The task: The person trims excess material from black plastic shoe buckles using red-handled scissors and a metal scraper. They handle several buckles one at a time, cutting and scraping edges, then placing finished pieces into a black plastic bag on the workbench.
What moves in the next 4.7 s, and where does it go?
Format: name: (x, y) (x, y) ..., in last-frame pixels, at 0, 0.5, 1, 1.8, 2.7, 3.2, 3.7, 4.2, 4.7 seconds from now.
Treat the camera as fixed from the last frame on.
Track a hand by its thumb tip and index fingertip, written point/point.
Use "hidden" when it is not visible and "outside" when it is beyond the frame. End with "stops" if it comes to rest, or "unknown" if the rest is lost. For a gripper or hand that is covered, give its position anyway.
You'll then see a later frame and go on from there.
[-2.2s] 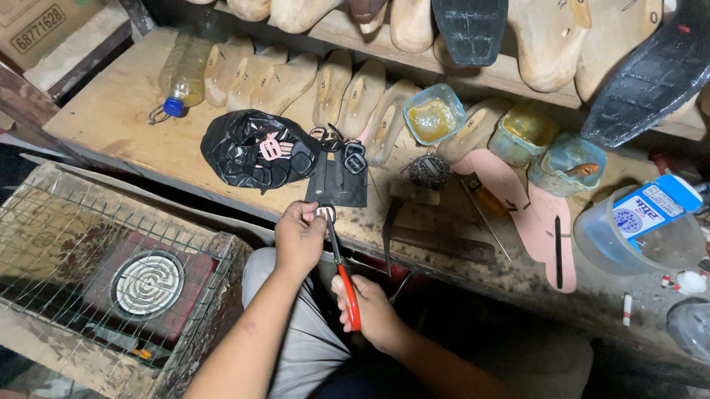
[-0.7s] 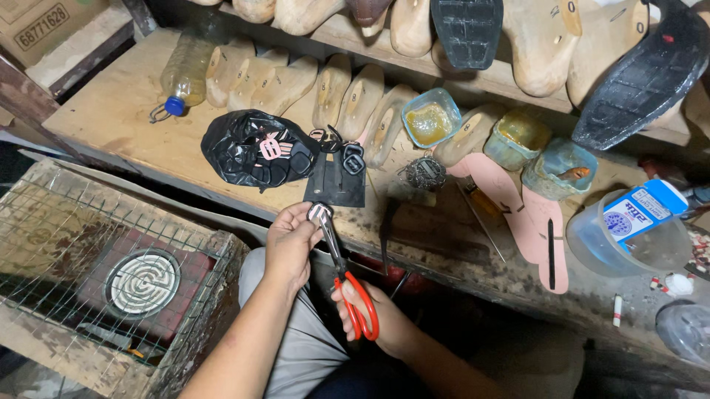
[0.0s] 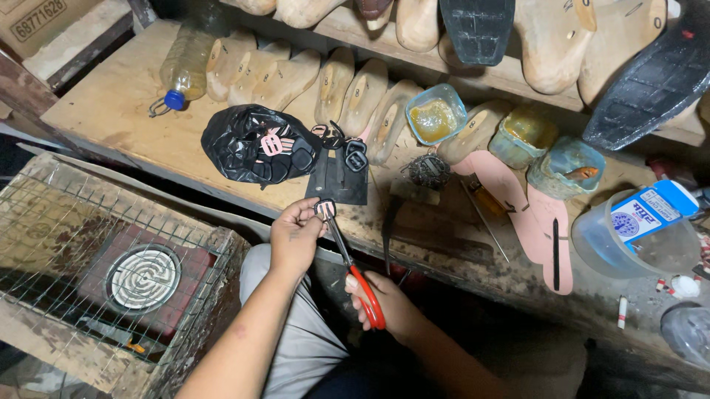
right hand: (352, 279)/(349, 292) (345, 276)/(347, 291) (339, 274)/(342, 289) (344, 285)/(343, 292) (351, 276)/(351, 291) (342, 268)/(335, 283) (337, 270)/(336, 287) (340, 273)/(345, 290) (355, 278)/(341, 294)

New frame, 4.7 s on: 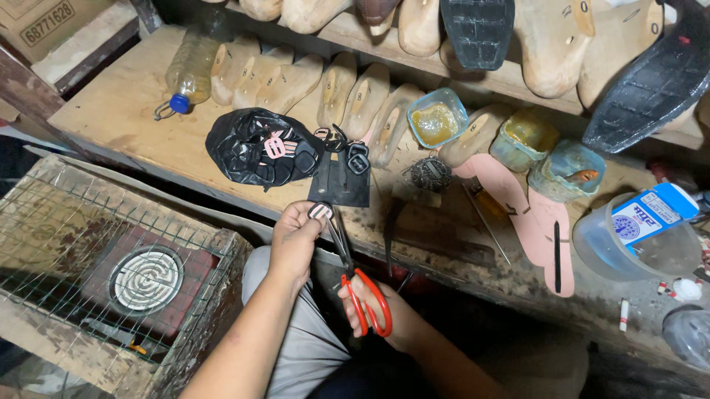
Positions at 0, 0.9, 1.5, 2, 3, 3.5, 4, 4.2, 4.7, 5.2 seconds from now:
red-handled scissors: (351, 275) (351, 269) (346, 266) (348, 268) (380, 294) (376, 298) (380, 296) stops
black and pink shoe buckle: (321, 212) (327, 213) (328, 212) (328, 212) (330, 223) (333, 218) (342, 223) (342, 226) stops
left hand: (321, 217)/(321, 205) (319, 212)/(324, 209) (319, 211)/(323, 211) (318, 210)/(321, 209) (326, 227)/(321, 203) (328, 222)/(323, 209) (327, 222)/(325, 218) (326, 221)/(326, 213) stops
right hand: (357, 280)/(342, 296) (350, 278)/(349, 294) (341, 277)/(343, 292) (343, 280)/(348, 294) (391, 311)/(369, 308) (384, 317)/(364, 313) (385, 314)/(369, 309) (391, 313)/(375, 310) (385, 310)/(379, 308) (384, 310)/(385, 316)

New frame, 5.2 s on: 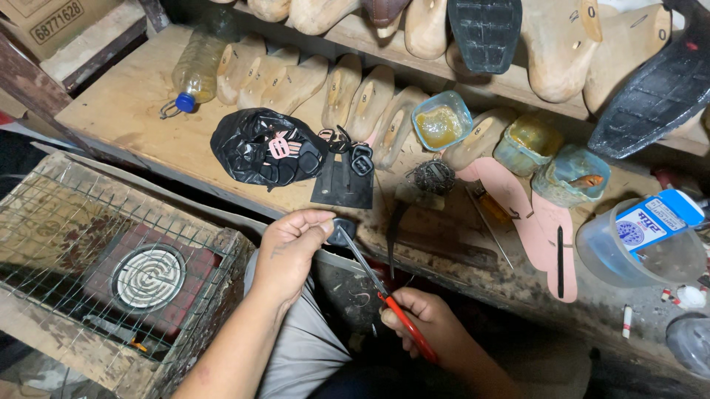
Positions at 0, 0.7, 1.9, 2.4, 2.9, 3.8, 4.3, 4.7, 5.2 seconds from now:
red-handled scissors: (387, 297) (385, 303) (388, 303) (385, 307) (385, 312) (388, 304) stops
left hand: (327, 227)/(335, 217) (332, 224)/(332, 205) (330, 223)/(337, 234) (331, 225)/(336, 239) (333, 226)/(326, 243) (332, 231)/(341, 236) stops
right hand: (385, 314)/(387, 320) (378, 323)/(384, 320) (387, 323)/(381, 320) (383, 325)/(385, 328) (380, 334)/(388, 334) (388, 323)/(383, 320) stops

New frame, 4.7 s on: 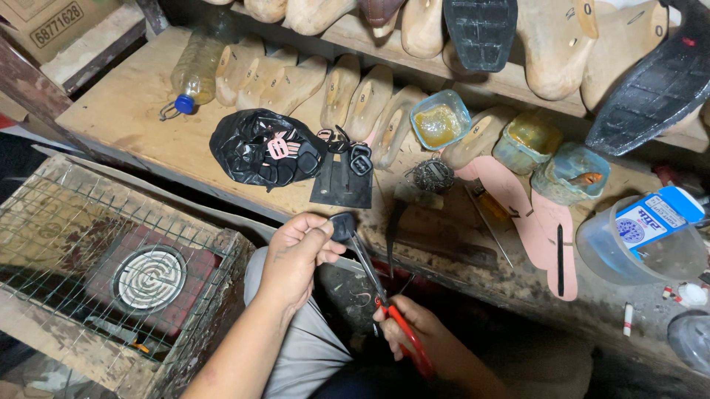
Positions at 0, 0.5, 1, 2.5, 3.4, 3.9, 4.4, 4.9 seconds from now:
red-handled scissors: (385, 304) (385, 304) (380, 301) (381, 305) (382, 306) (383, 313) (520, 226) (516, 219)
black and pink shoe buckle: (342, 226) (346, 229) (348, 230) (343, 231) (343, 238) (339, 235) (333, 234) (355, 238)
left hand: (327, 228)/(331, 231) (331, 232)/(337, 231) (332, 233)/(337, 238) (328, 220)/(337, 223) (331, 226)/(338, 237) (323, 222)/(333, 229) (331, 239)/(330, 226) (351, 244)/(351, 226)
right hand: (384, 322)/(377, 318) (384, 322)/(378, 320) (378, 316)/(374, 323) (379, 326)/(373, 318) (377, 326)/(384, 324) (374, 330)/(391, 330) (516, 237)/(526, 235) (514, 226)/(515, 222)

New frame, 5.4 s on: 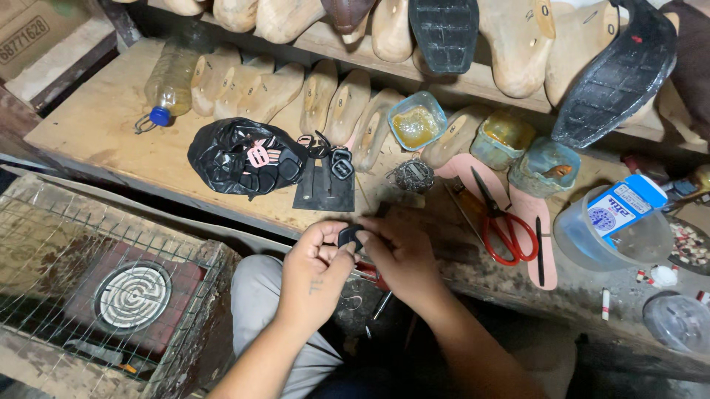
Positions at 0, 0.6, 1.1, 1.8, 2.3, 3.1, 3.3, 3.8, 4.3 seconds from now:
black and pink shoe buckle: (351, 236) (340, 243) (343, 248) (347, 243) (353, 250) (342, 256) (347, 253) (338, 232) (334, 233)
cobbler's hammer with wooden handle: (430, 235) (430, 235) (430, 235) (430, 235) (430, 235) (430, 235) (430, 235) (392, 236) (372, 232)
left hand: (348, 251)/(349, 230) (339, 251)/(336, 228) (343, 257)/(342, 230) (339, 251)/(344, 252) (345, 260)/(355, 249) (341, 262)/(344, 248) (340, 254)/(342, 246) (337, 247)/(340, 232) (335, 246)/(320, 213)
right hand: (365, 238)/(363, 224) (357, 249)/(349, 238) (361, 255)/(357, 249) (360, 251)/(361, 244) (358, 256)/(360, 243) (358, 269)/(357, 257) (363, 260)/(366, 247) (409, 250)/(407, 223) (376, 250)/(379, 231)

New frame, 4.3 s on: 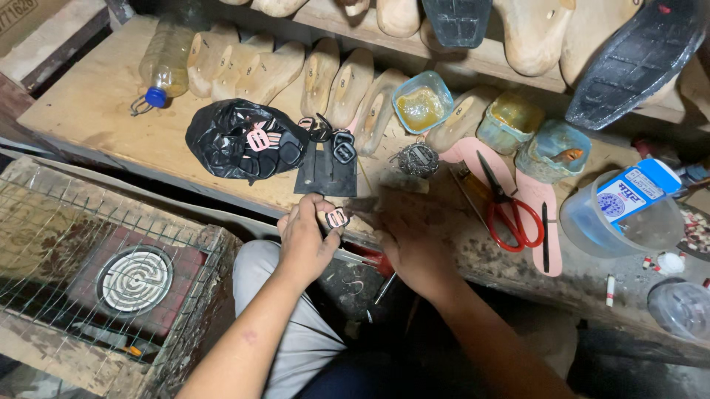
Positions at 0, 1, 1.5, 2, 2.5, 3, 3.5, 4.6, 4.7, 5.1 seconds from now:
black and pink shoe buckle: (336, 218) (338, 219) (338, 220) (333, 216) (337, 225) (353, 237) (345, 231) (341, 243) stops
cobbler's hammer with wooden handle: (377, 216) (364, 225) (363, 226) (408, 238) (382, 275) (390, 265) (383, 281) (391, 264) (391, 262) (374, 288)
left hand: (337, 232)/(321, 197) (336, 228)/(321, 200) (338, 230)/(318, 197) (325, 215)/(331, 207) (334, 227)/(339, 214) (338, 242)/(350, 230) (332, 235)/(342, 216) (338, 249)/(347, 235) (338, 248)/(347, 237) (345, 248)/(353, 237)
right hand: (378, 235)/(382, 216) (371, 242)/(368, 224) (371, 242)/(374, 223) (395, 258)/(397, 237) (363, 272)/(360, 239) (369, 273)/(368, 244) (369, 280)/(363, 247) (366, 272)/(365, 248) (367, 269)/(365, 247) (363, 278)/(361, 245)

